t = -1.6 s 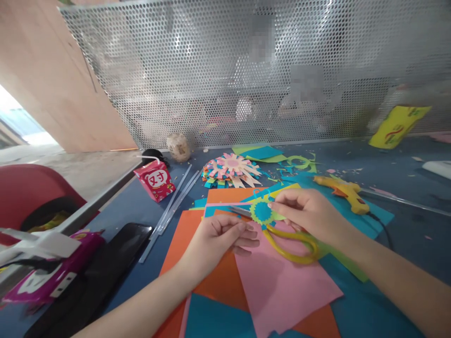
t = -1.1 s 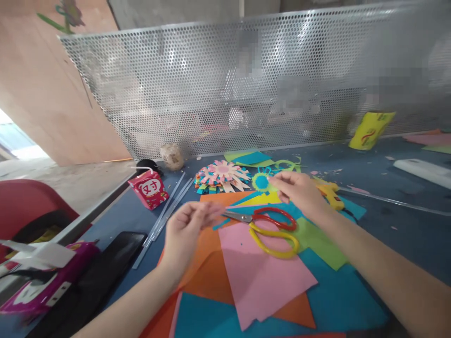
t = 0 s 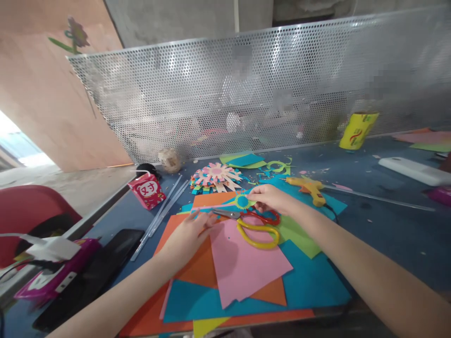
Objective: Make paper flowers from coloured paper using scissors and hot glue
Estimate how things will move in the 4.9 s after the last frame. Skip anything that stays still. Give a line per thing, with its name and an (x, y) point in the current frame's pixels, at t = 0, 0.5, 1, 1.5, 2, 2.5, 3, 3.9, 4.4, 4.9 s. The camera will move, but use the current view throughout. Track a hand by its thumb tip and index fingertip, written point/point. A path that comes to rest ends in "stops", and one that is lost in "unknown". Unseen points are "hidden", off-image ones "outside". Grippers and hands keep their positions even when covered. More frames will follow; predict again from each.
green and blue paper flower with looped petals: (242, 201) (233, 221) stops
left hand: (214, 226)/(211, 231) (196, 235)/(211, 223) (199, 258)/(212, 236) (191, 263)/(209, 242) (208, 279)/(211, 240) (199, 274)/(209, 234) (206, 281)/(211, 230) (178, 285)/(188, 247) (171, 271)/(170, 235) (162, 264)/(166, 235)
right hand: (243, 197)/(244, 199) (234, 216)/(234, 219) (233, 216)/(235, 221) (233, 215)/(234, 219) (233, 215)/(234, 220) (233, 216)/(234, 221) (233, 216)/(235, 220) (233, 216)/(235, 220) stops

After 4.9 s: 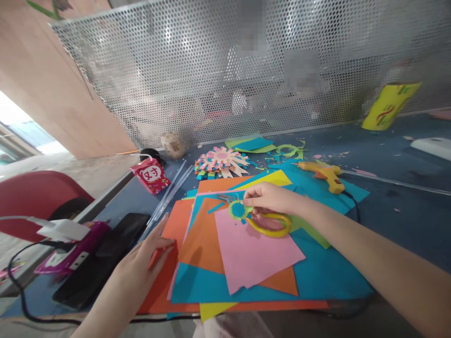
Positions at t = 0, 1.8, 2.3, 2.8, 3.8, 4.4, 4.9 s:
left hand: (166, 248)/(169, 220) (157, 238)/(152, 210) (167, 238)/(168, 212) (185, 241)/(176, 209) (205, 251)/(216, 232) (195, 257)/(196, 226) (200, 250)/(206, 220)

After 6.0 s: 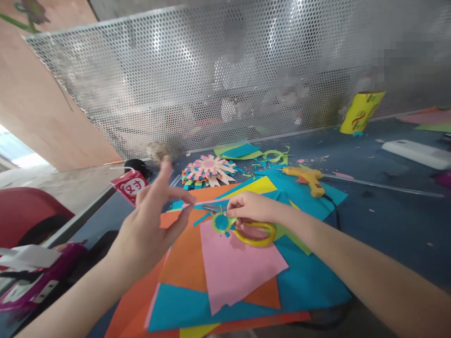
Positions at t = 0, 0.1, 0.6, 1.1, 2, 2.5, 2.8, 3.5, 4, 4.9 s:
green and blue paper flower with looped petals: (221, 222) (221, 222) (221, 224) (220, 223) (214, 209) (213, 213) (213, 215) (213, 216) (213, 216) (210, 222)
left hand: (196, 196)/(189, 153) (220, 181)/(227, 144) (259, 152)/(257, 145) (235, 145)/(234, 141) (199, 206)/(196, 195) (204, 210)/(200, 197) (204, 212)/(200, 197) (204, 213)/(201, 200) (205, 212)/(204, 200) (203, 215)/(208, 200)
right hand: (223, 214)/(226, 219) (222, 214)/(227, 220) (221, 215)/(225, 221) (221, 215)/(223, 219) (220, 205)/(227, 212) (221, 209)/(228, 218) (221, 211)/(226, 218) (222, 211)/(226, 219) (221, 211)/(227, 219) (217, 212)/(224, 223)

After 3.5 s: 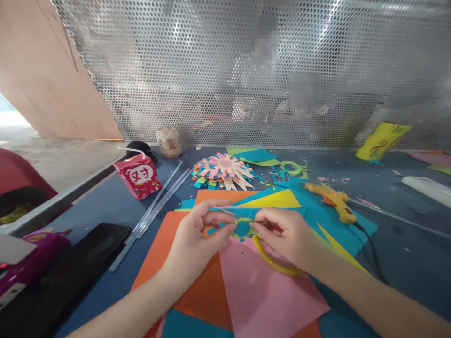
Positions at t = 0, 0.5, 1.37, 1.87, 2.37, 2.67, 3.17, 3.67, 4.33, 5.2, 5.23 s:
green and blue paper flower with looped petals: (242, 228) (243, 228) (243, 237) (246, 243) (254, 269) (251, 281) (250, 276) (250, 277) (250, 276) (262, 267) (262, 266)
left hand: (234, 224)/(228, 205) (236, 223)/(231, 207) (239, 228)/(236, 207) (241, 231)/(243, 214) (230, 233)/(240, 224) (242, 276)/(248, 224) (253, 296)/(255, 228) (256, 286)/(258, 230) (248, 264)/(247, 226) (234, 286)/(266, 270) (234, 286)/(266, 271)
right hand: (252, 224)/(258, 235) (253, 224)/(259, 235) (254, 227)/(262, 243) (253, 230)/(256, 242) (277, 259)/(262, 262) (286, 309)/(270, 289) (287, 286)/(273, 284) (285, 293)/(271, 284) (284, 312)/(272, 284) (275, 283)/(259, 254) (276, 282)/(261, 253)

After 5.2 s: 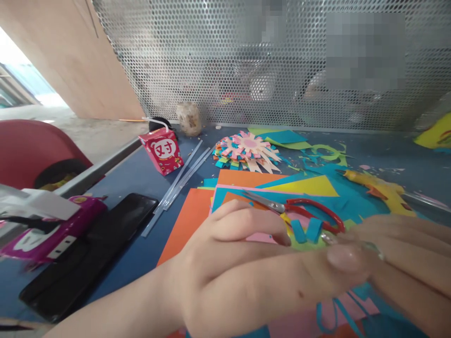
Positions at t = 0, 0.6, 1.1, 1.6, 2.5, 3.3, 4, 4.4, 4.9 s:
green and blue paper flower with looped petals: (311, 255) (308, 255) (314, 190) (281, 194) (270, 222) (270, 222) (272, 222) (280, 205) (295, 246)
left hand: (276, 272)/(329, 264) (281, 307)/(308, 288) (234, 173)/(229, 148) (241, 186)/(241, 170) (274, 207)/(271, 184) (273, 210)/(271, 183) (276, 210)/(267, 180) (266, 200)/(256, 172) (299, 253)/(290, 211)

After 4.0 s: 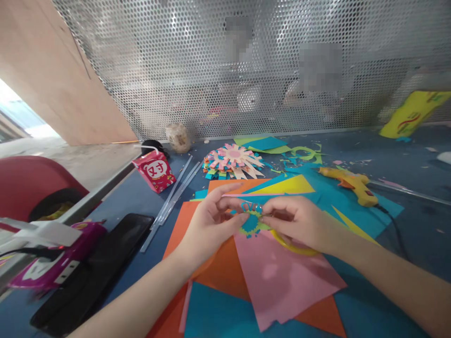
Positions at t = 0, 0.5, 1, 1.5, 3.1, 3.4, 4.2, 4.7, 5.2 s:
green and blue paper flower with looped petals: (250, 222) (254, 207) (262, 238) (258, 242) (255, 246) (260, 236) (268, 246) (268, 248) hidden
left hand: (249, 211)/(243, 187) (240, 204)/(232, 182) (259, 241)/(258, 210) (262, 244)/(257, 206) (247, 221)/(239, 189) (252, 259)/(263, 195) (255, 257)/(289, 225) (251, 256)/(288, 223) (215, 195)/(205, 173)
right hand: (261, 220)/(269, 229) (270, 207)/(270, 214) (300, 266)/(276, 252) (298, 259)/(270, 246) unknown

